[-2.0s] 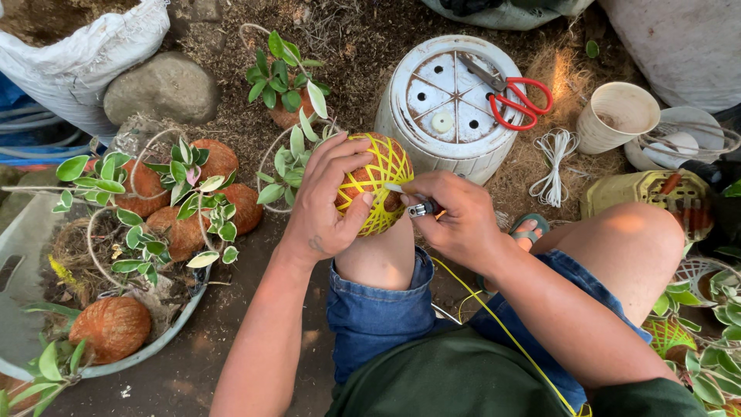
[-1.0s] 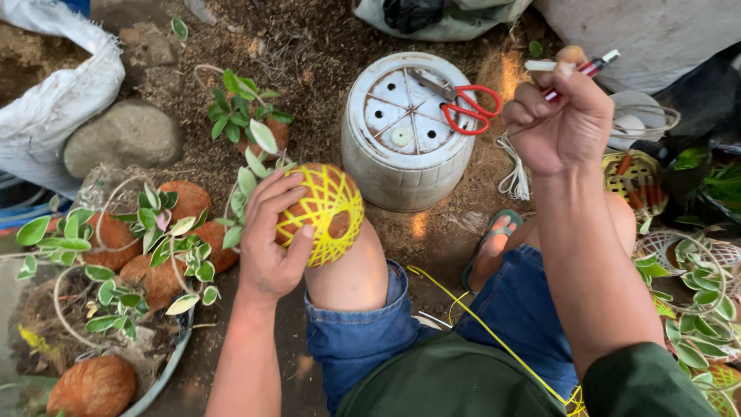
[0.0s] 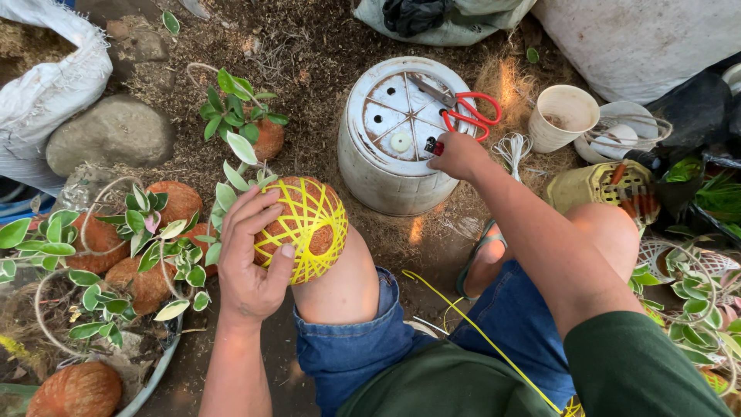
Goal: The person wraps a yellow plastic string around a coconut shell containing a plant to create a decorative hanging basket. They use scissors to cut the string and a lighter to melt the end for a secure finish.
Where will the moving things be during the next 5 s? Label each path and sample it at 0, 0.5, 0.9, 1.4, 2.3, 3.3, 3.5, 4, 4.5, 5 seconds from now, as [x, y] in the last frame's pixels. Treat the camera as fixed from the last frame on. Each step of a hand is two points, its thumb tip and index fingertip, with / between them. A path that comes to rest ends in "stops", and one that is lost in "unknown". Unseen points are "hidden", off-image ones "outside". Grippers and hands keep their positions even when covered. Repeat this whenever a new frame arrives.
coconut planter wrapped in yellow string: [300, 229] [302, 229] [303, 242] [299, 256] [484, 139] [420, 182] [414, 152] [420, 82] [433, 79] [423, 89]
red lighter: [435, 146] [449, 118] [424, 122] [433, 125] stops
left hand: [288, 241]/[277, 210] [290, 242]/[279, 211] [289, 261]/[283, 227] [250, 321]/[286, 248] [258, 216]/[248, 217] [346, 199]/[355, 125] [359, 166]/[357, 98] [323, 36]/[383, 15] [350, 39]/[371, 36] [346, 44]/[393, 35]
right hand: [429, 167]/[441, 155] [437, 135]/[453, 134] [431, 127]/[433, 119] [357, 189]/[342, 174] [604, 155]/[492, 95] [513, 129]/[434, 102] [522, 84]/[441, 71] [513, 10]/[436, 18] [508, 29]/[448, 19] [502, 30]/[446, 35]

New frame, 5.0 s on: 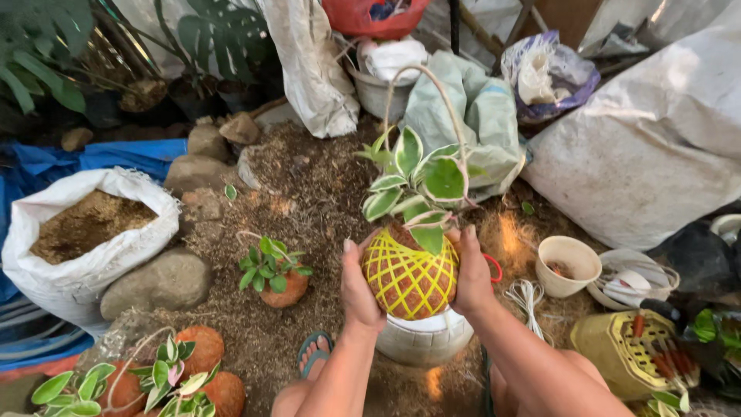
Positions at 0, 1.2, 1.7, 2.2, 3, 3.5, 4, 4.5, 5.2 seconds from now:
coconut planter wrapped in yellow string: [411, 272] [414, 236] [403, 245] [398, 246] [407, 241] [394, 258] [400, 274] [439, 237] [424, 247]
left hand: [345, 243]/[385, 229] [406, 277]/[362, 215] [370, 255]/[358, 222] [365, 255]/[349, 226] [407, 286]/[358, 226] [345, 279]/[348, 231] [324, 302]/[359, 244] [432, 314]/[370, 220] [438, 311]/[375, 226]
right hand: [470, 229]/[428, 227] [467, 229]/[434, 204] [418, 265]/[432, 205] [410, 272]/[424, 206] [429, 260]/[435, 203] [408, 324]/[439, 222] [454, 260]/[411, 226] [503, 220]/[436, 208] [486, 225]/[432, 220]

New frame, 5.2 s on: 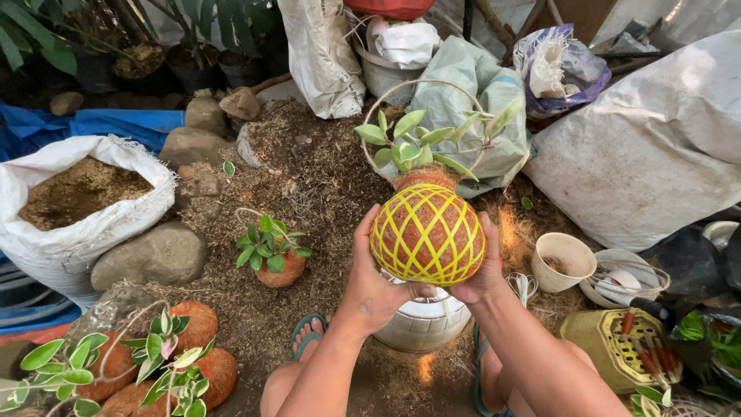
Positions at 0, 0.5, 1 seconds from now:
coconut planter wrapped in yellow string: [427, 234] [433, 238] [412, 261]
left hand: [439, 298]/[379, 209] [445, 304]/[379, 207] [356, 228]/[390, 218]
right hand: [491, 215]/[436, 208] [502, 230]/[443, 210] [445, 266]/[440, 222]

